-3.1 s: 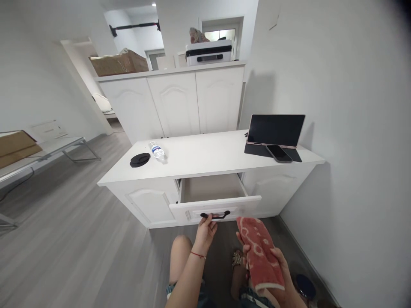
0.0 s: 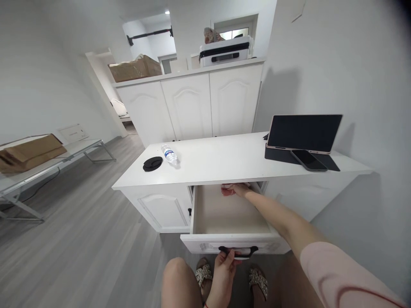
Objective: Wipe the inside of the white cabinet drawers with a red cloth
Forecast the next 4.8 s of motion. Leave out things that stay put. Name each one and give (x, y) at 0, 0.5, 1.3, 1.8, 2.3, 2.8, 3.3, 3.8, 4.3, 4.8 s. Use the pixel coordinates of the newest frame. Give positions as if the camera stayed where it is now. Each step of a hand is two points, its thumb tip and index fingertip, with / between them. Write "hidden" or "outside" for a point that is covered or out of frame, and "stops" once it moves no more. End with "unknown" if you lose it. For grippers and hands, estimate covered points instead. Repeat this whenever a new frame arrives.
red patterned cloth: (223, 193) (235, 196) (236, 223) (219, 227) (211, 221) (196, 221) (208, 218) (241, 216) (269, 219) (264, 225)
white drawer with black handle: (232, 231) (235, 233) (236, 237) (235, 238) (234, 237) (237, 214) (242, 215) (229, 214) (237, 216) (237, 217)
left hand: (234, 249)/(232, 253) (236, 250)/(233, 253) (236, 250)/(234, 252) (235, 250)/(234, 252) (234, 248)/(234, 250) (230, 226)/(229, 230) (230, 226)/(227, 225) (232, 227)/(227, 231) (230, 225)/(229, 228) (231, 225)/(229, 227)

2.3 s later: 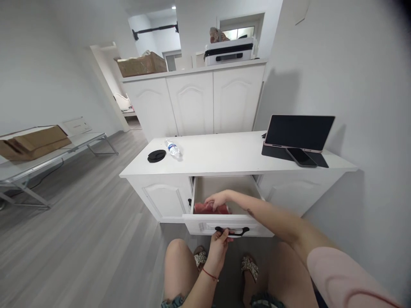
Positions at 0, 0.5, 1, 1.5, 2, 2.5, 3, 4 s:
red patterned cloth: (209, 208) (196, 205) (207, 204) (236, 203) (261, 206) (257, 213) (230, 224) (231, 202)
white drawer with black handle: (229, 216) (232, 200) (237, 201) (225, 199) (232, 201) (232, 202) (229, 199) (229, 199)
left hand: (229, 229)/(228, 231) (226, 212)/(225, 216) (226, 212)/(223, 212) (227, 212)/(223, 216) (226, 211)/(225, 214) (227, 210)/(225, 214) (217, 225)/(214, 225) (213, 232)/(210, 232)
right hand: (215, 213)/(204, 209) (206, 210)/(197, 205) (212, 210)/(204, 209) (243, 211)/(233, 210) (267, 214)/(254, 209) (251, 221)/(254, 214) (233, 221)/(236, 217) (233, 209)/(228, 200)

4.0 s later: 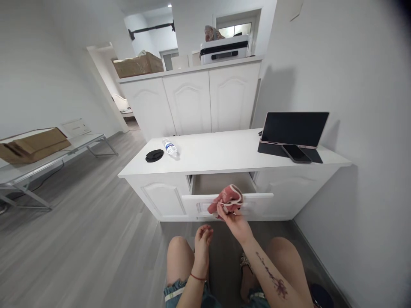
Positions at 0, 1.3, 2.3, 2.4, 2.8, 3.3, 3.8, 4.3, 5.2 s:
red patterned cloth: (227, 199) (258, 229) (254, 233) (254, 234) (253, 236) (249, 245) (234, 254) (240, 238) (247, 220)
white drawer with black handle: (222, 193) (225, 193) (221, 183) stops
left hand: (209, 229)/(207, 228) (221, 204)/(216, 207) (220, 185)/(214, 189) stops
right hand: (229, 205)/(224, 197) (254, 229)/(248, 221) (251, 233)/(246, 226) (251, 233)/(245, 226) (251, 236)/(246, 229) (251, 243)/(252, 245) unknown

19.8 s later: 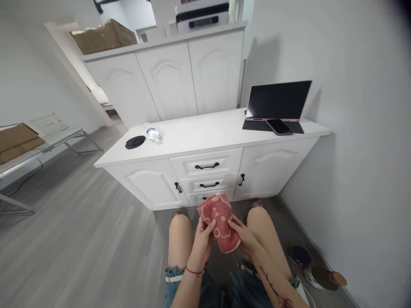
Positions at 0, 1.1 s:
red patterned cloth: (219, 222) (203, 222)
right hand: (227, 218)/(222, 213) (207, 207)/(204, 203)

